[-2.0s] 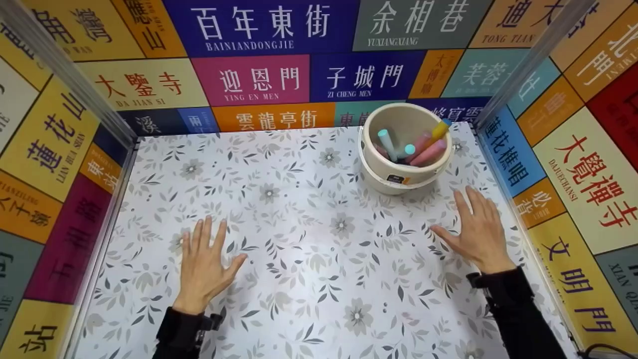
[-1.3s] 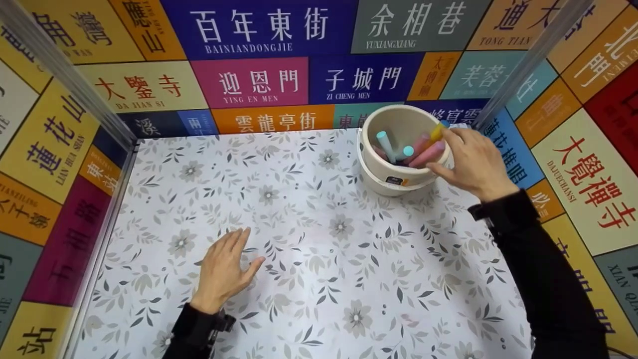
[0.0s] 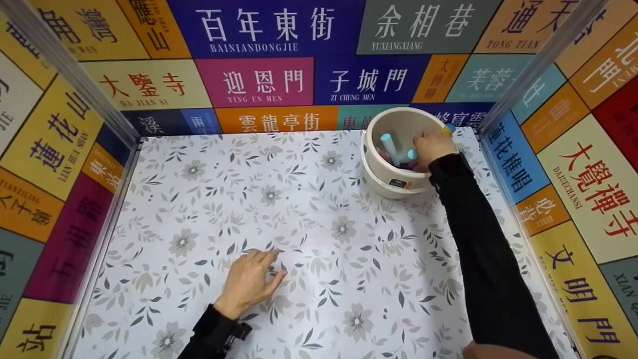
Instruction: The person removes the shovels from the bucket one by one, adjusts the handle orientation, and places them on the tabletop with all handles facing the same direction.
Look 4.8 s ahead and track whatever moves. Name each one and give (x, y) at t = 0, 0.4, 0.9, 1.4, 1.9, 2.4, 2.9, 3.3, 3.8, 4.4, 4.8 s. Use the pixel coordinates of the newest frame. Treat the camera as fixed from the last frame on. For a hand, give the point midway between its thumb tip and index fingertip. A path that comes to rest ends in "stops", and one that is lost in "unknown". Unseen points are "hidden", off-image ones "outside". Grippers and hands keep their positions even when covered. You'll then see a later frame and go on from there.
purple shovel with pink handle: hidden hidden hidden (411, 162) (426, 152) (442, 147) (445, 169) (434, 172) (392, 168) (314, 203) (301, 211)
left hand: (289, 257) (290, 255) (289, 256) (287, 256) (288, 256) (285, 256) (278, 250) (280, 239) (303, 217) (323, 205) (324, 202)
right hand: (424, 153) (425, 155) (425, 155) (429, 150) (446, 133) (468, 140) (474, 172) (465, 181) (423, 178) (348, 204) (337, 211)

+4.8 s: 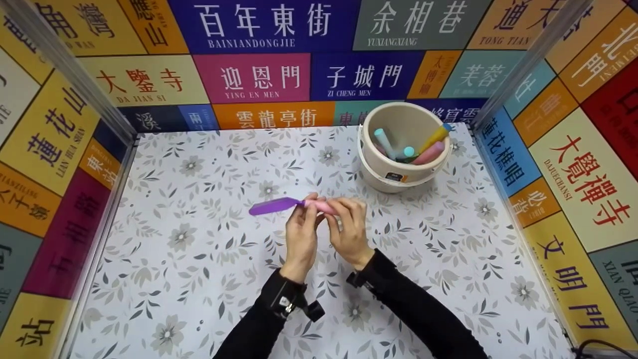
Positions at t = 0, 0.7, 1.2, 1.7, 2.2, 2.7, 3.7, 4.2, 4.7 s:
purple shovel with pink handle: (300, 203) (301, 204) (289, 202) (271, 207) (268, 210) (245, 208) (159, 211) (159, 221) (159, 224)
left hand: (322, 194) (322, 197) (311, 193) (296, 198) (276, 211) (250, 211) (158, 224) (156, 232) (158, 233)
right hand: (335, 202) (332, 203) (337, 205) (359, 209) (389, 213) (410, 214) (434, 220) stops

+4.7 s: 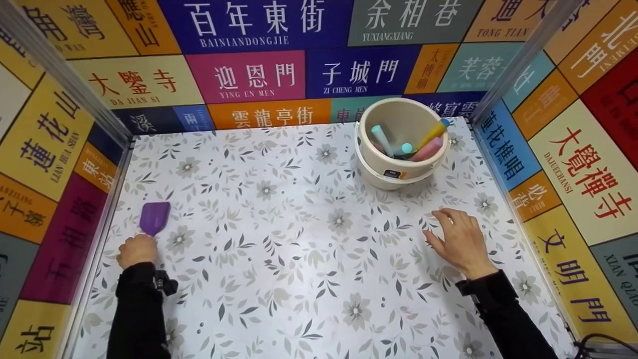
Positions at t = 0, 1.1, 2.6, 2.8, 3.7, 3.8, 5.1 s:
left hand: (156, 236) (173, 214) (262, 234) (262, 234) (264, 237) stops
right hand: (435, 218) (436, 217) (440, 164) (439, 137) (415, 131) (410, 137) (412, 142)

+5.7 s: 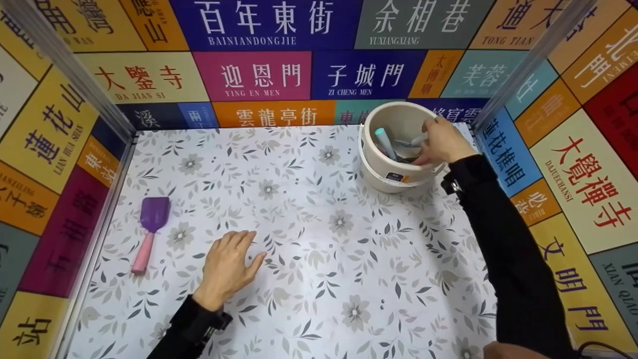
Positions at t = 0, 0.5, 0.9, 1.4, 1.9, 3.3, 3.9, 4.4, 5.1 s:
light blue pointed shovel: (416, 141) (434, 148) (437, 168) (402, 185) (348, 205) (319, 208) (323, 209) (321, 209) (322, 201)
left hand: (265, 238) (264, 236) (267, 230) (288, 207) (307, 190) (304, 186) (314, 185) (312, 186) (310, 178)
right hand: (429, 134) (460, 150) (465, 179) (431, 194) (383, 213) (368, 225) (353, 228) (348, 229) (351, 222)

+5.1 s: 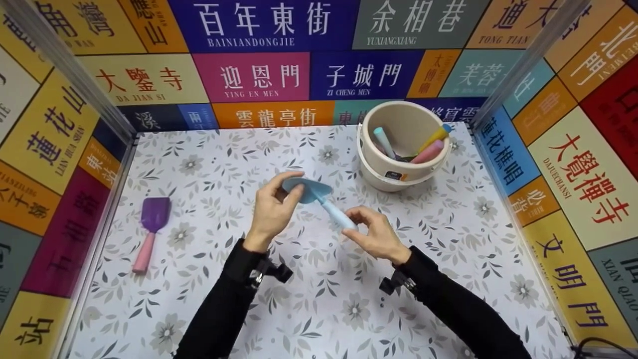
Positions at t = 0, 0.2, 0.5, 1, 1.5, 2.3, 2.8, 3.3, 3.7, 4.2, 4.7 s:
light blue pointed shovel: (321, 199) (324, 192) (319, 188) (316, 189) (313, 192) (299, 186) (247, 186) (211, 200) (198, 208) (192, 216) (193, 220)
left hand: (309, 176) (298, 170) (308, 190) (331, 198) (331, 198) (310, 192) (253, 199) (219, 213) (205, 222) (197, 232) (196, 233)
right hand: (349, 220) (351, 212) (344, 211) (339, 213) (336, 214) (354, 215) (396, 218) (416, 223) (420, 226) stops

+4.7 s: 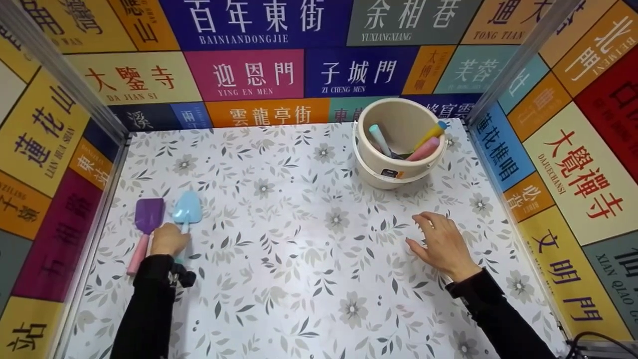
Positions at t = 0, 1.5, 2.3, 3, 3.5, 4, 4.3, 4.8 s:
left hand: (191, 234) (212, 205) (254, 227) (258, 231) stops
right hand: (417, 224) (419, 222) (414, 222) (425, 196) (426, 136) (418, 143) (417, 147) (419, 150)

